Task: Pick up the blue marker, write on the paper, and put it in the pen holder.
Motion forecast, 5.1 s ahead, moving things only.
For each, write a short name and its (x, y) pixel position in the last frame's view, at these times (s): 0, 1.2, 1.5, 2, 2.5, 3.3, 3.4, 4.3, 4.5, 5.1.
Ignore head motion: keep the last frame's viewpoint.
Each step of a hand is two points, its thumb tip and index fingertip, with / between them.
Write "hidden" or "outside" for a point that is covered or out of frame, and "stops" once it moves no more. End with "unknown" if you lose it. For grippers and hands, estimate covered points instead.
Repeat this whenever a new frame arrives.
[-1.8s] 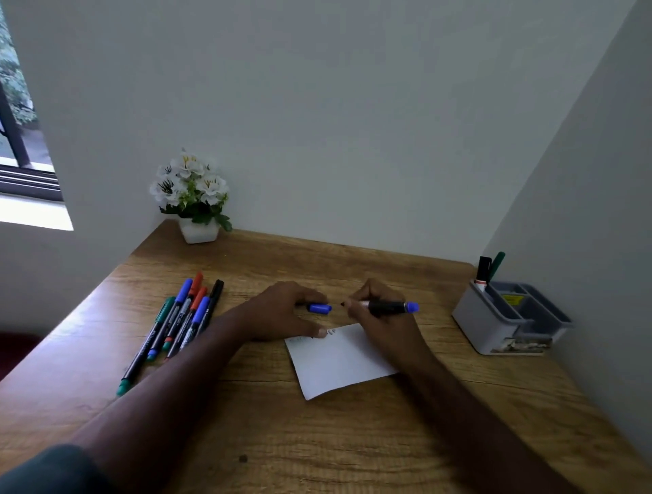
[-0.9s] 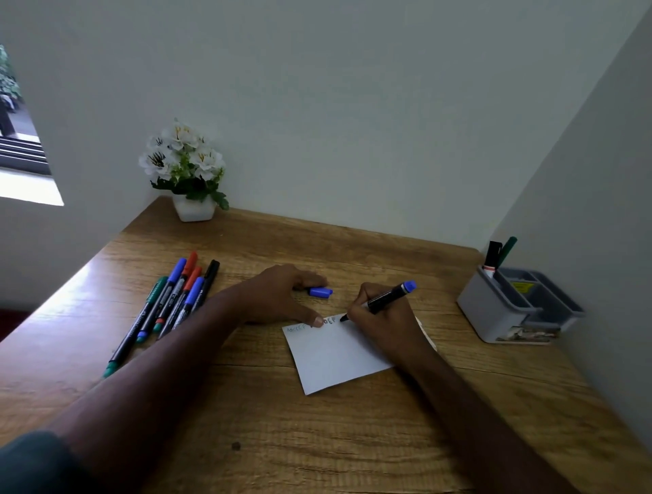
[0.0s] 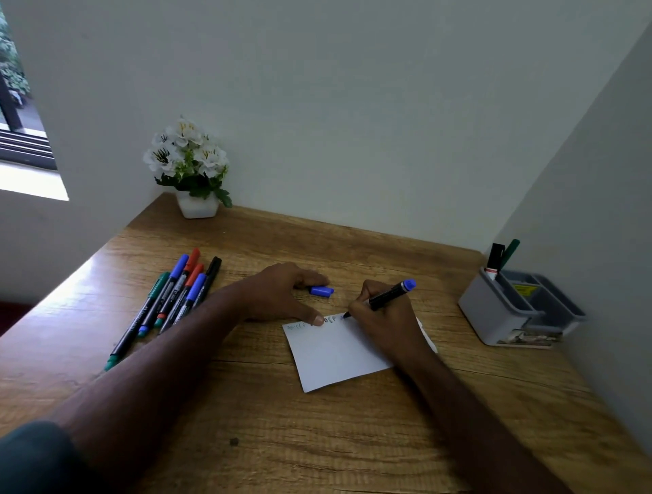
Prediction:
thick blue marker: (384, 298) (387, 297) (388, 294) (390, 294) (392, 294) (394, 294) (404, 293) (406, 292) (408, 294) (402, 292)
thick blue marker cap: (321, 291) (321, 292) (321, 291) (321, 291) (321, 291) (321, 291) (321, 292) (321, 291) (321, 292) (337, 280)
left hand: (324, 318)/(330, 273) (323, 318)/(329, 273) (324, 318)/(330, 273) (325, 317)/(330, 274) (325, 319)/(329, 275) (323, 318)/(329, 274) (324, 317)/(329, 273) (324, 316)/(330, 273) (325, 308)/(331, 273) (331, 278)/(345, 269)
right hand: (352, 302)/(362, 313) (355, 301)/(365, 312) (356, 298)/(368, 311) (358, 298)/(371, 309) (361, 298)/(375, 311) (363, 298)/(374, 310) (370, 297)/(380, 308) (374, 294)/(384, 306) (377, 292)/(380, 299) (374, 286)/(373, 291)

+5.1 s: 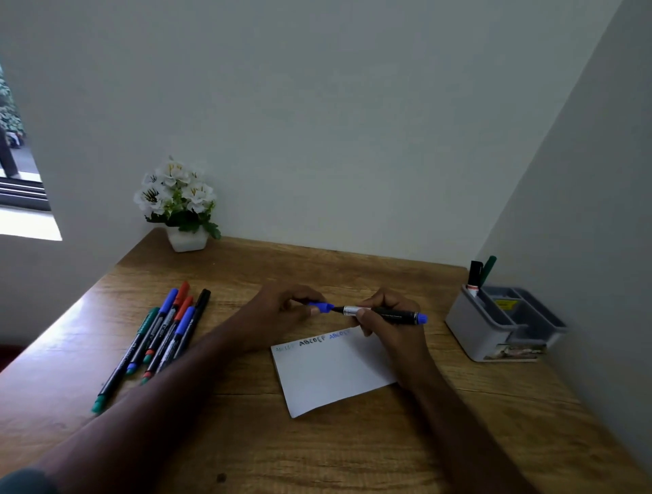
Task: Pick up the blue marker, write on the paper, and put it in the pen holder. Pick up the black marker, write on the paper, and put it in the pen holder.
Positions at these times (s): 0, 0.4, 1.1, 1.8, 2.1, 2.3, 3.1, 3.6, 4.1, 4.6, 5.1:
thick blue marker: (382, 315) (375, 315) (378, 307) (421, 263) (520, 279) (543, 303) (483, 286) stops
black marker with green end: (193, 322) (193, 322) (193, 322) (193, 322) (193, 322) (193, 322) (193, 322) (193, 322) (193, 322) (216, 305) (319, 314)
thick blue marker cap: (320, 307) (331, 316) (335, 312) (406, 302) (558, 302) (583, 309) (487, 272) stops
black marker cap: (203, 299) (203, 299) (203, 299) (203, 299) (203, 299) (203, 299) (203, 299) (203, 299) (210, 300) (218, 300) (309, 308)
left hand: (316, 304)/(330, 295) (326, 309)/(336, 316) (331, 304)/(332, 327) (390, 300)/(384, 314) (446, 303)/(441, 309) (463, 307)/(458, 310) (456, 295)/(448, 297) (365, 297)/(358, 305) (168, 306)/(168, 307) (183, 310)/(185, 316) (292, 310)/(301, 297)
right hand: (358, 310)/(357, 315) (353, 309)/(356, 318) (356, 300)/(363, 310) (413, 284)/(404, 281) (542, 302)/(545, 290) (568, 312)/(571, 310) (493, 282)/(500, 268) (371, 295)/(374, 297) (191, 316)/(177, 314) (212, 312)/(221, 305) (315, 312)/(313, 309)

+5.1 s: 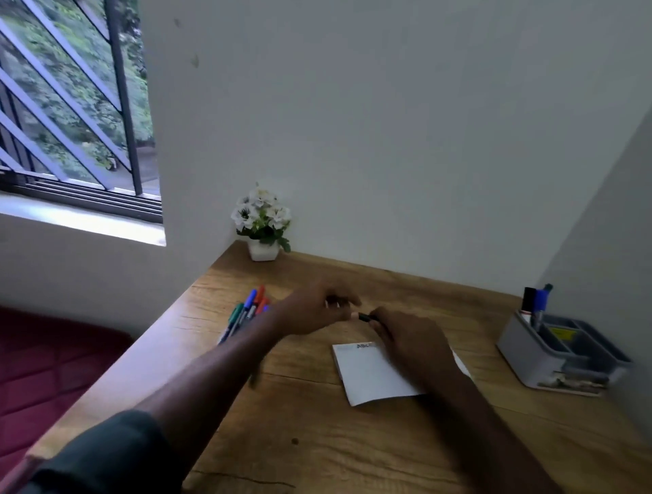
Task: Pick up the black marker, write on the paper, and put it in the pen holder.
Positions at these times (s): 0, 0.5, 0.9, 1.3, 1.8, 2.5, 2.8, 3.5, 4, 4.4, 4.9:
black marker with green end: (375, 322) (405, 312) (439, 320) (450, 333) stops
black marker cap: (365, 317) (384, 308) (377, 327) (372, 327) stops
left hand: (354, 314)/(361, 304) (374, 303)/(371, 311) (372, 317)/(367, 318) (388, 346)/(382, 314) stops
right hand: (373, 319)/(370, 317) (408, 311)/(401, 288) (435, 307)/(431, 303) (416, 325)/(413, 327) (416, 335)/(419, 347) (412, 335)/(420, 348) (412, 335)/(418, 347) (411, 335)/(420, 346) stops

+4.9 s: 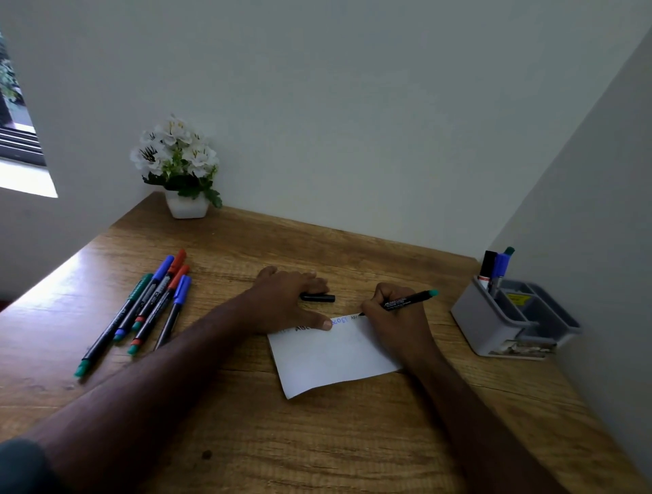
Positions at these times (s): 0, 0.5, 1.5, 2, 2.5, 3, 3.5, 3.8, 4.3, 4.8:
black marker with green end: (402, 303) (404, 303) (417, 301) (408, 302) (417, 301) (405, 305) (402, 304) (390, 300) (390, 293) (462, 249)
black marker cap: (319, 297) (319, 298) (318, 297) (319, 298) (318, 298) (329, 282) (340, 291) (349, 298) (357, 292) (495, 280)
left hand: (332, 320)/(328, 281) (332, 320)/(329, 280) (332, 320)/(328, 279) (331, 320)/(328, 280) (332, 318)/(328, 281) (321, 278)/(328, 277) (335, 287)/(341, 292) (339, 292)/(341, 304) (347, 284)/(347, 298) (420, 289)/(420, 287)
right hand: (365, 304)/(375, 316) (368, 303)/(375, 314) (379, 298)/(383, 310) (372, 303)/(380, 314) (380, 298)/(387, 311) (376, 293)/(373, 300) (376, 292)/(373, 301) (362, 292)/(368, 304) (352, 297)/(353, 288) (479, 275)/(478, 258)

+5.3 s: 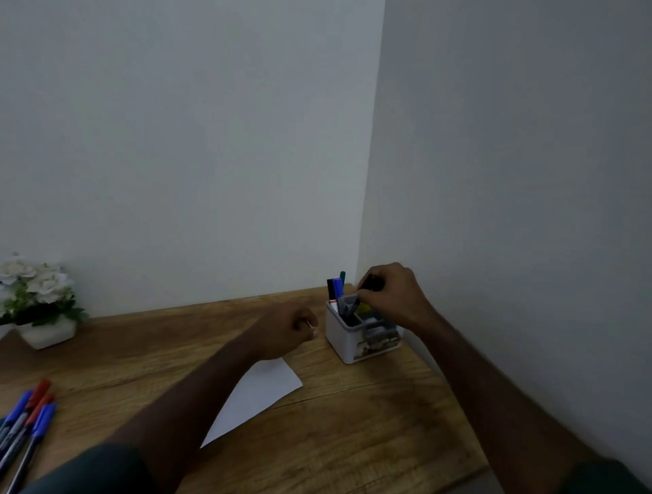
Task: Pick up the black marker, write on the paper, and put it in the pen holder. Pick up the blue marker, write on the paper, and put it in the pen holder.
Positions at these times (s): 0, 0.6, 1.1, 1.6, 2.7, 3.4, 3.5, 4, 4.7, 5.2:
black marker with green end: (359, 298) (345, 298) (335, 297) stops
thin blue marker with green end: (31, 448) (31, 448) (31, 448) (64, 411) (207, 355) (262, 324) (270, 330) (270, 334) (282, 354) (289, 347)
black marker cap: (371, 283) (347, 289) (328, 294) stops
thin blue marker cap: (44, 420) (44, 420) (44, 420) (70, 403) (187, 349) (212, 356) (215, 359) (216, 359) (221, 378) (222, 380)
left hand: (318, 330)/(318, 321) (270, 328)/(267, 332) (65, 387)/(56, 399) (9, 419)/outside (194, 348)/(195, 346) (198, 351)/(211, 350) (200, 354)/(211, 359) (202, 352)/(209, 364) (217, 381)/(227, 363) (219, 384)/(229, 361)
right hand: (362, 294)/(359, 291) (317, 288)/(313, 287) (100, 396)/(99, 399) (55, 429)/(69, 394) (199, 351)/(206, 350) (263, 301)/(256, 326) (268, 300)/(259, 328) (266, 336)/(256, 322) (251, 365)/(252, 366) (258, 358)/(270, 365)

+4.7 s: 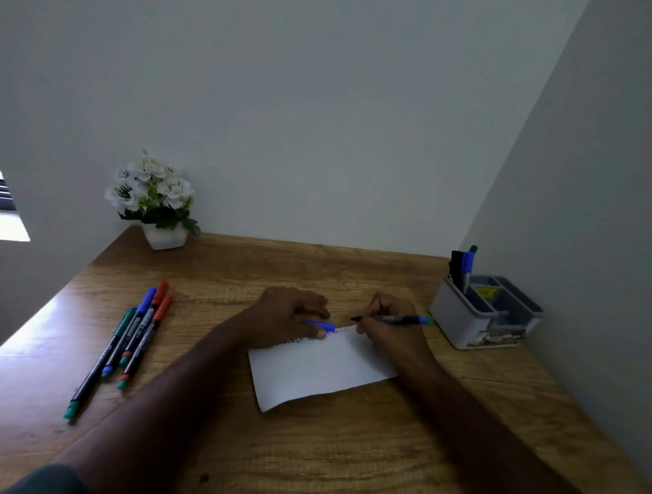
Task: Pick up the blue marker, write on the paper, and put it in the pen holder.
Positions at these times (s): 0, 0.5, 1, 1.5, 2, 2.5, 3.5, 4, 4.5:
right hand: (359, 322)/(361, 324) (365, 316)/(376, 327) (365, 314)/(377, 324) (360, 316)/(371, 326) stops

